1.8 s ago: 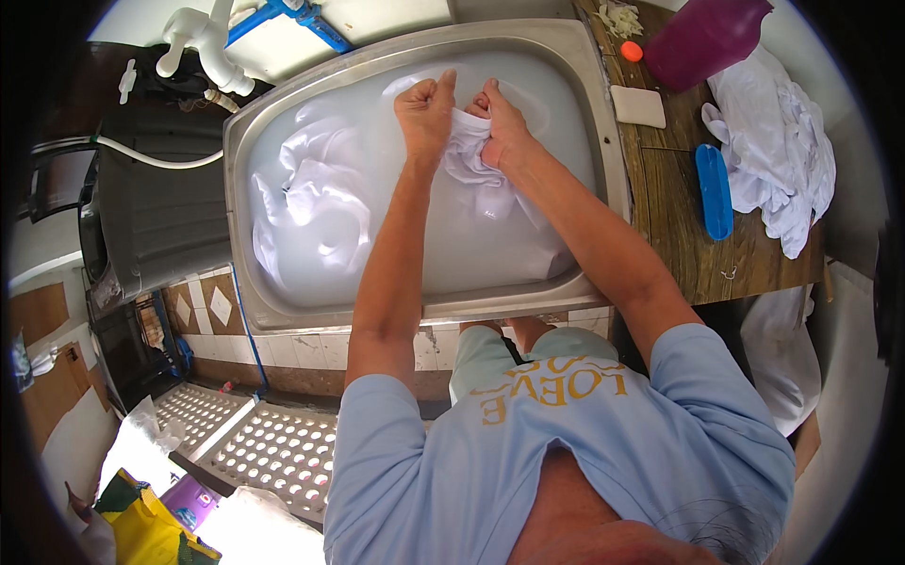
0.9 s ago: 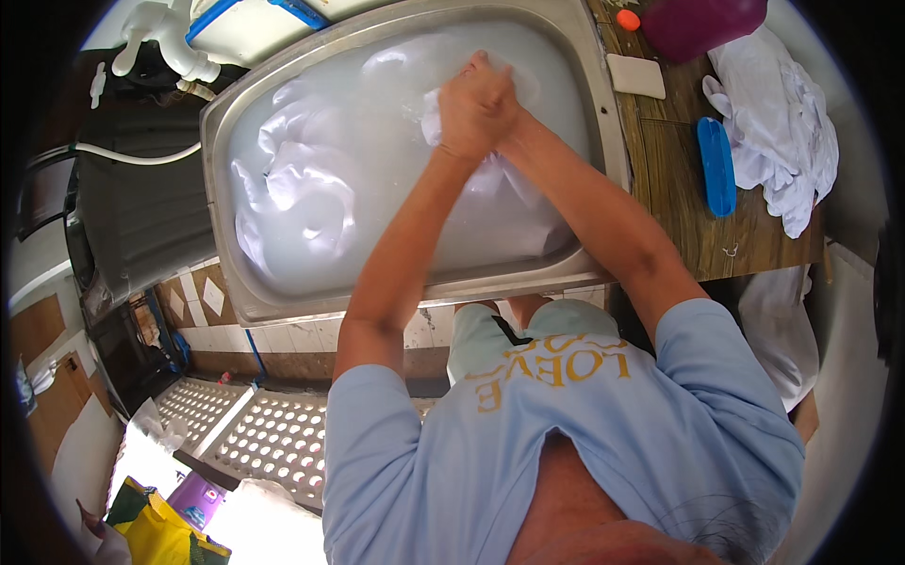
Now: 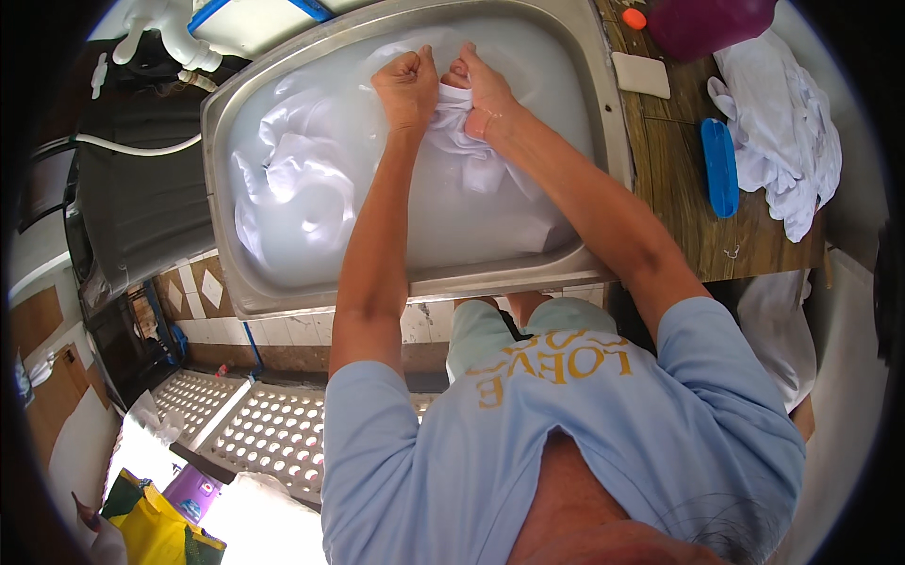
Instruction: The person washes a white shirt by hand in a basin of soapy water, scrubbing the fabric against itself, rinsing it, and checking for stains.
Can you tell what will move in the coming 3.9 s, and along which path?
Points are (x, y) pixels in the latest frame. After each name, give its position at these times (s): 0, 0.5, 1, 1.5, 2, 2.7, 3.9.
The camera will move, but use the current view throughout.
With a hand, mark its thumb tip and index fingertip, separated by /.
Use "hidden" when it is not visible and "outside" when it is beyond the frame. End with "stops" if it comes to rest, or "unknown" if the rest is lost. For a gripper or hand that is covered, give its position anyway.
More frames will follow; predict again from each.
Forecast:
white shirt with colorful logo: (468, 147) (482, 161) (464, 143) (464, 130) (483, 158) (487, 164) (469, 146)
left hand: (431, 48)/(421, 78) (463, 50)/(454, 67) (423, 43)/(415, 79) (424, 39)/(417, 76) (471, 55)/(465, 72) (479, 63)/(468, 78) (463, 56)/(445, 82)

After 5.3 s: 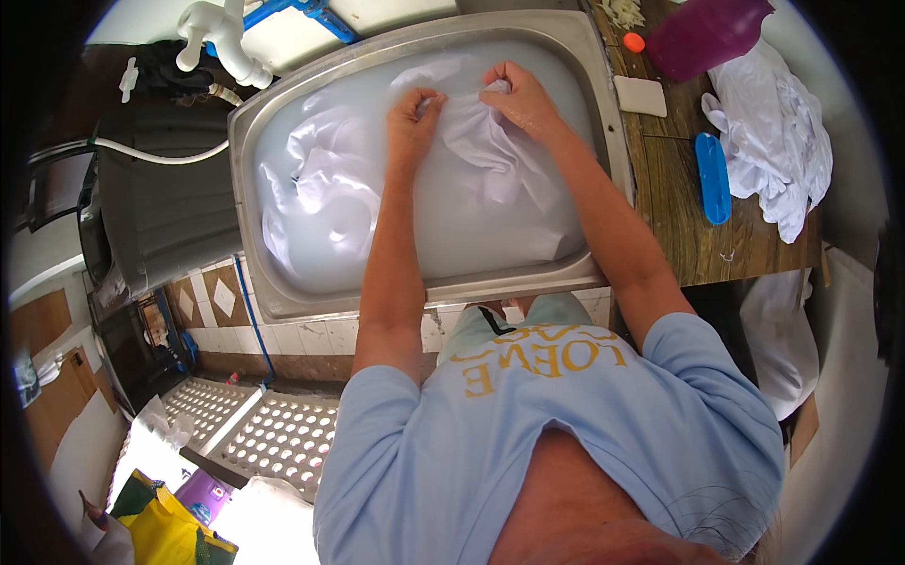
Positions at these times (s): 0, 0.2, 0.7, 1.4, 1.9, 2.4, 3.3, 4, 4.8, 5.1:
white shirt with colorful logo: (491, 151) (497, 152) (487, 143) (490, 171) (491, 149) (501, 179) (501, 173) (488, 157) (479, 150) (477, 146)
left hand: (446, 99)/(440, 103) (445, 101)/(441, 106) (444, 84)/(442, 100) (494, 76)/(483, 91) (470, 68)/(463, 88) (533, 91)/(521, 105) (503, 68)/(500, 89) (441, 62)/(434, 97) (428, 85)/(414, 103) (418, 81)/(404, 99)
right hand: (483, 98)/(490, 83) (486, 102)/(497, 92) (504, 75)/(516, 87) (496, 68)/(478, 85) (516, 58)/(510, 84) (507, 64)/(493, 86) (488, 59)/(468, 71) (491, 55)/(503, 88) (457, 88)/(459, 91) (457, 96)/(451, 92)

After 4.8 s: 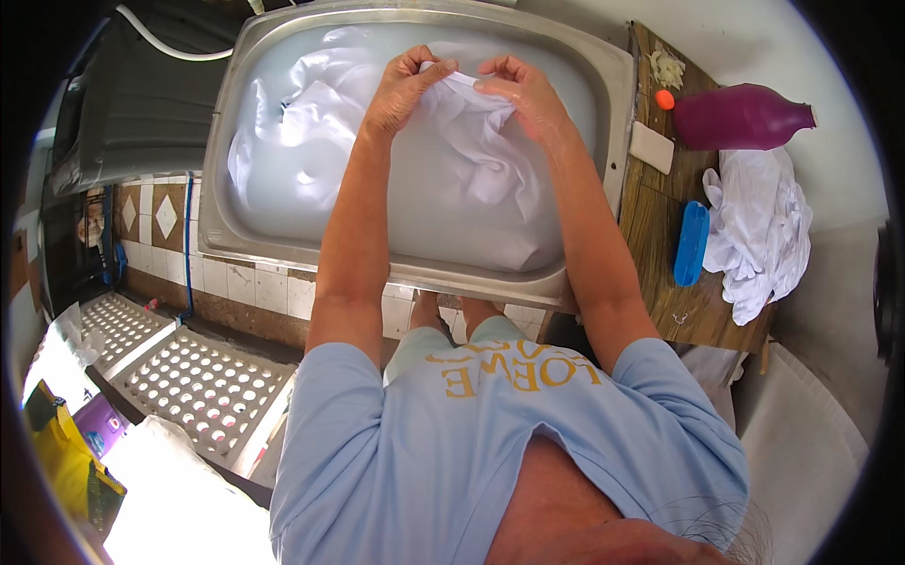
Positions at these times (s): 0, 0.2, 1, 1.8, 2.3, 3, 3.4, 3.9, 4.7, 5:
white shirt with colorful logo: (478, 141) (476, 137) (467, 130) (488, 171) (489, 185) (490, 178) (488, 184) (481, 190) (477, 191) (475, 182)
left hand: (456, 61)/(433, 74) (446, 54)/(425, 66) (531, 89)/(520, 100) (487, 237)/(460, 243) (490, 264)/(462, 277) (464, 257)/(442, 273) (438, 231)/(426, 233) (417, 215)/(409, 194) (412, 190)/(403, 177) (412, 194)/(403, 181)
right hand: (481, 75)/(482, 79) (479, 82)/(473, 77) (502, 74)/(487, 83) (509, 191)/(537, 207) (509, 110)/(508, 89) (548, 113)/(545, 101) (550, 140)/(543, 126) (534, 143)/(528, 131) (469, 47)/(483, 46) (480, 22)/(490, 35)

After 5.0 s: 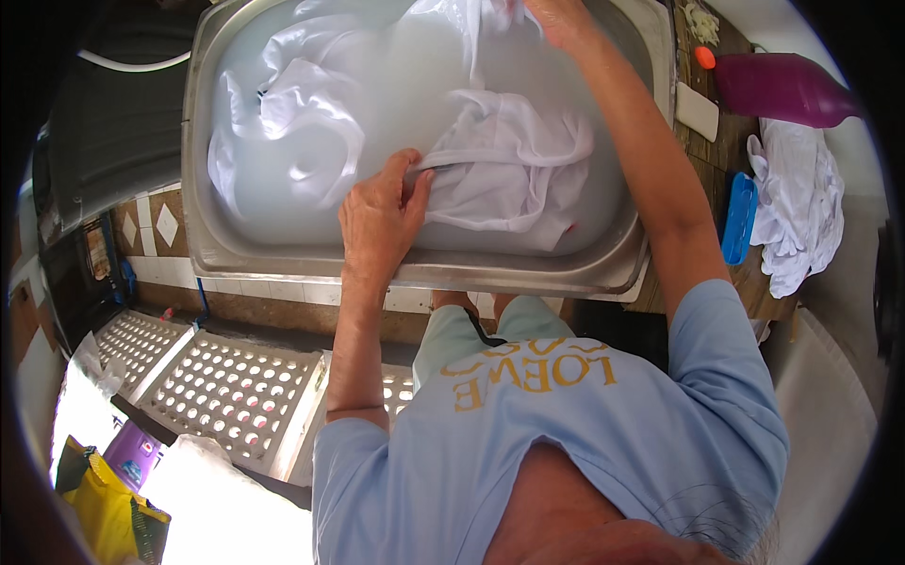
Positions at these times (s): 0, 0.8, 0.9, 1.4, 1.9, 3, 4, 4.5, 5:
white shirt with colorful logo: (502, 155) (508, 132) (510, 130) (504, 162) (537, 140) (547, 166) (541, 160) (522, 138) (493, 92)
left hand: (429, 176)/(416, 161) (448, 207)/(439, 199) (449, 208)/(438, 200) (432, 183)/(421, 179) (535, 222)/(538, 198) (505, 26)/(484, 14) outside outside (433, 92)/(415, 61)
right hand: outside outside outside (517, 93)/(516, 65) (652, 83)/(648, 63) (643, 195)/(647, 178) (698, 216)/(692, 191) (632, 157)/(607, 105) (537, 136)/(542, 58)

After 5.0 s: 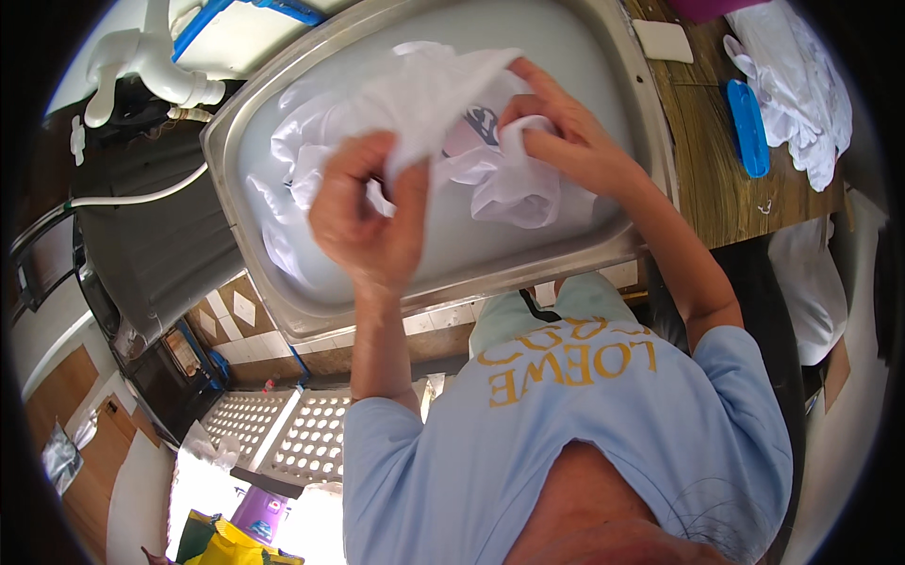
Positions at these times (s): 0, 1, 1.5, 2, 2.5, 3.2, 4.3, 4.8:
white shirt with colorful logo: (467, 124) (538, 153) (487, 180) (478, 194) (459, 139) (426, 106) (516, 152) (546, 127)
left hand: (417, 152)/(390, 138) (530, 221)/(514, 158) (340, 246)/(334, 211) (296, 240)/(288, 208) (212, 187)/(203, 148) (179, 171)/(183, 127) (649, 211)/(631, 147) (428, 124)/(391, 108)
right hand: (523, 140)/(498, 66) (629, 234)/(560, 116) (625, 284)/(608, 278) (673, 237)/(674, 232) (667, 59)/(641, 37) outside (628, 118)/(614, 105) (686, 116)/(668, 105)

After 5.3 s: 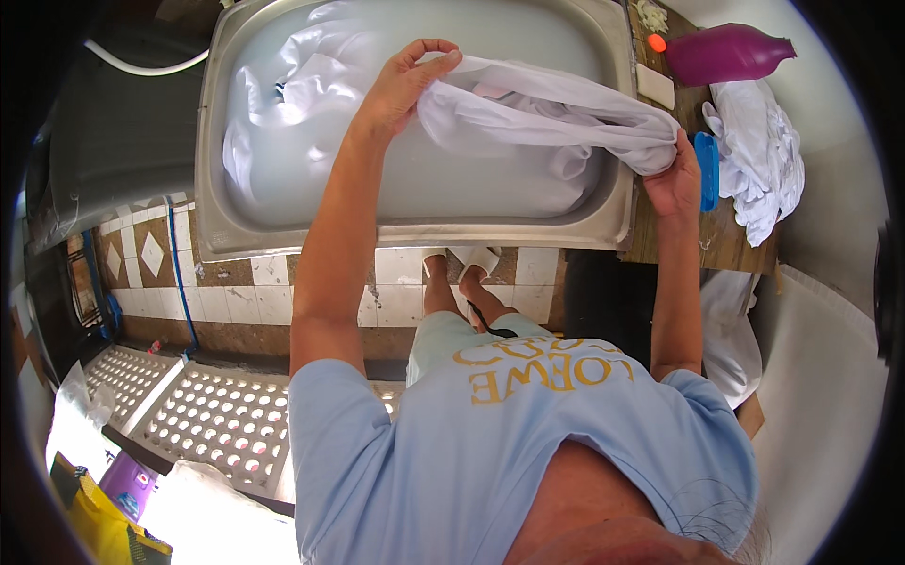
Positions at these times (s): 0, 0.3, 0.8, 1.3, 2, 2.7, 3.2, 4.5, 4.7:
white shirt with colorful logo: (546, 113) (540, 105) (538, 89) (534, 77) (522, 50) (489, 89) (471, 112) (484, 102) (488, 101)
left hand: (459, 54)/(454, 52) (422, 39)/(431, 37) (399, 35)/(398, 28) (400, 39)/(396, 30) outside (317, 105)/(316, 108) (331, 161)/(321, 141) (388, 134)/(392, 120) (365, 100)/(374, 95)
right hand: (680, 130)/(658, 116) (680, 115)/(658, 102) (682, 89)/(657, 76) (658, 36)/(636, 27) (716, 7)/outside (642, 127)/(633, 95) (601, 177)/(601, 155) (544, 166)/(542, 125) (551, 127)/(551, 96)

